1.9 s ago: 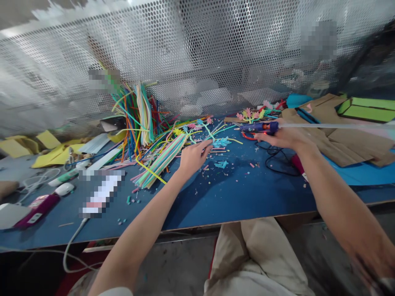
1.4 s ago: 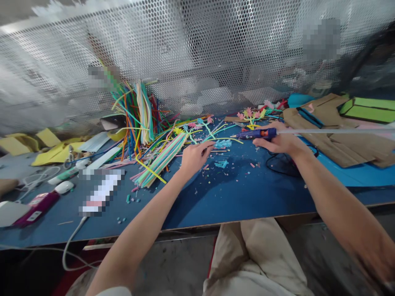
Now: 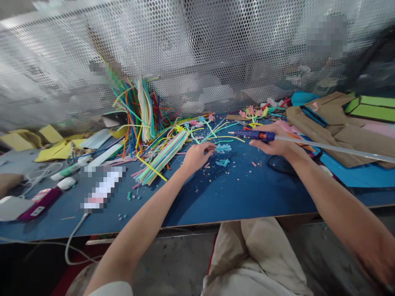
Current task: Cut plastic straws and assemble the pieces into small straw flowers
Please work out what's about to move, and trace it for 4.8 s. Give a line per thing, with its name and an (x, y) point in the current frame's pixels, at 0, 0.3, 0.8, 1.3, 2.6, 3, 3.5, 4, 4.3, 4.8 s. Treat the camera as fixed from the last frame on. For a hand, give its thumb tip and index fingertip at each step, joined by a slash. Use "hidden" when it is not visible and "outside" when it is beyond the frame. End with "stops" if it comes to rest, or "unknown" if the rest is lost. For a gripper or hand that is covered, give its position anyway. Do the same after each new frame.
blue hot glue gun: (258, 136) (258, 135) (258, 136) (258, 138) hidden (256, 140) (250, 141) stops
short blue straw piece: hidden hidden (223, 160) (219, 145) (222, 147) (221, 147) (220, 146) (224, 147) (231, 142) (233, 139)
left hand: (214, 151)/(216, 149) (221, 155)/(219, 155) (224, 159)/(223, 161) (220, 147)/(220, 149) (222, 148)/(221, 150) (221, 148)/(220, 150) (219, 145)/(218, 149) (224, 149)/(224, 151) (219, 147)/(218, 147) (218, 153)/(218, 153)

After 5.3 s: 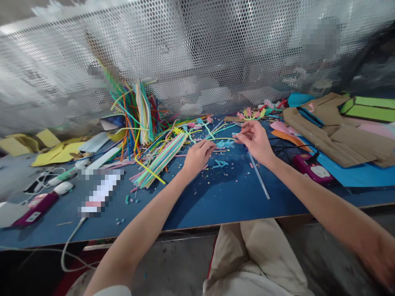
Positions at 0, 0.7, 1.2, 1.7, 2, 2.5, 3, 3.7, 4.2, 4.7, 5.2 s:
right hand: (237, 136)/(242, 128) (238, 136)/(243, 126) (236, 144)/(236, 135) (237, 143)/(236, 137) (237, 144)/(236, 139) (238, 142)/(240, 137) (237, 144)/(236, 140) (237, 145)/(232, 144) (236, 144)/(234, 144) (234, 143)/(237, 142) (234, 144)/(236, 140)

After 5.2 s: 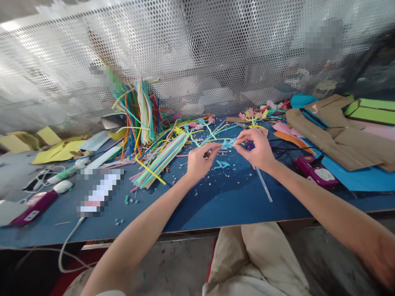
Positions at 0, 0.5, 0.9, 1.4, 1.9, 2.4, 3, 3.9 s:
right hand: (236, 145)/(239, 141) (237, 145)/(239, 137) (237, 145)/(238, 137) (237, 145)/(235, 138) (236, 146)/(235, 146) (235, 147)/(233, 147) (238, 145)/(236, 147) (239, 146)/(243, 151)

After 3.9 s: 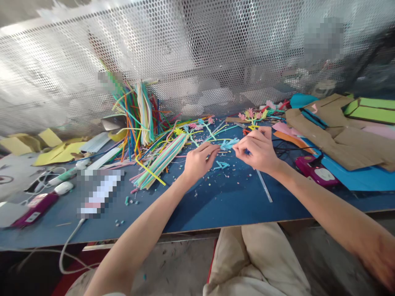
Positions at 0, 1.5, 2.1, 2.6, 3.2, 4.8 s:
blue hot glue gun: (249, 145) (249, 145) (250, 141) (249, 130) (234, 158) hidden
blue straw flower with green stem: (228, 145) (226, 147) (227, 148) (224, 148) (219, 151) (224, 150)
right hand: (239, 147)/(242, 152) (247, 135)/(245, 133) (256, 148)/(254, 141) (255, 139)/(255, 130) (230, 167)/(236, 161) unknown

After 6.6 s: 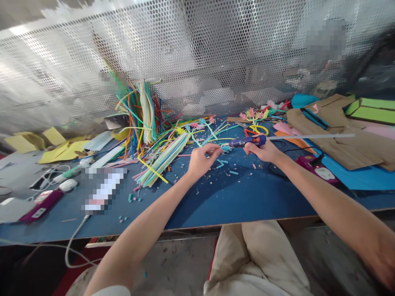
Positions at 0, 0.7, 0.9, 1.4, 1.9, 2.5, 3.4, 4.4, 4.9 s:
short blue straw piece: (222, 148) (221, 149) (221, 148) (223, 149) (225, 150) (235, 140) (234, 139) (236, 137) (238, 135)
right hand: (244, 145)/(250, 155) (248, 145)/(254, 140) (258, 145)/(255, 133) (226, 152)/(223, 151) (226, 152)/(226, 151) (238, 144)/(239, 145) (237, 143)/(239, 143) (237, 141)/(241, 142) (238, 140)/(242, 140)

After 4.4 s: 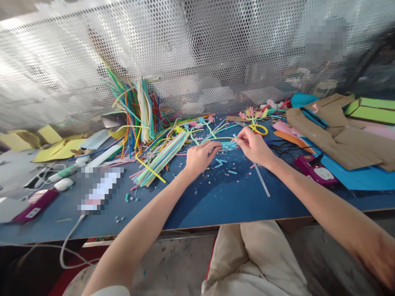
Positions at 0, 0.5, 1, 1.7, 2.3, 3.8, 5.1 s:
blue straw flower with green stem: (228, 146) (226, 143) (224, 141) (224, 140) (224, 138) (222, 135) (226, 138)
left hand: (219, 149)/(221, 146) (217, 147)/(218, 145) (214, 145)/(215, 141) (214, 145)/(215, 142) (214, 144)/(215, 142) (212, 143)/(212, 141) (214, 146)/(215, 143)
right hand: (236, 141)/(240, 141) (237, 139)/(241, 139) (239, 140)/(239, 141) (237, 146)/(238, 147) (236, 148)/(237, 149) (236, 151)/(237, 151) (234, 146)/(234, 148)

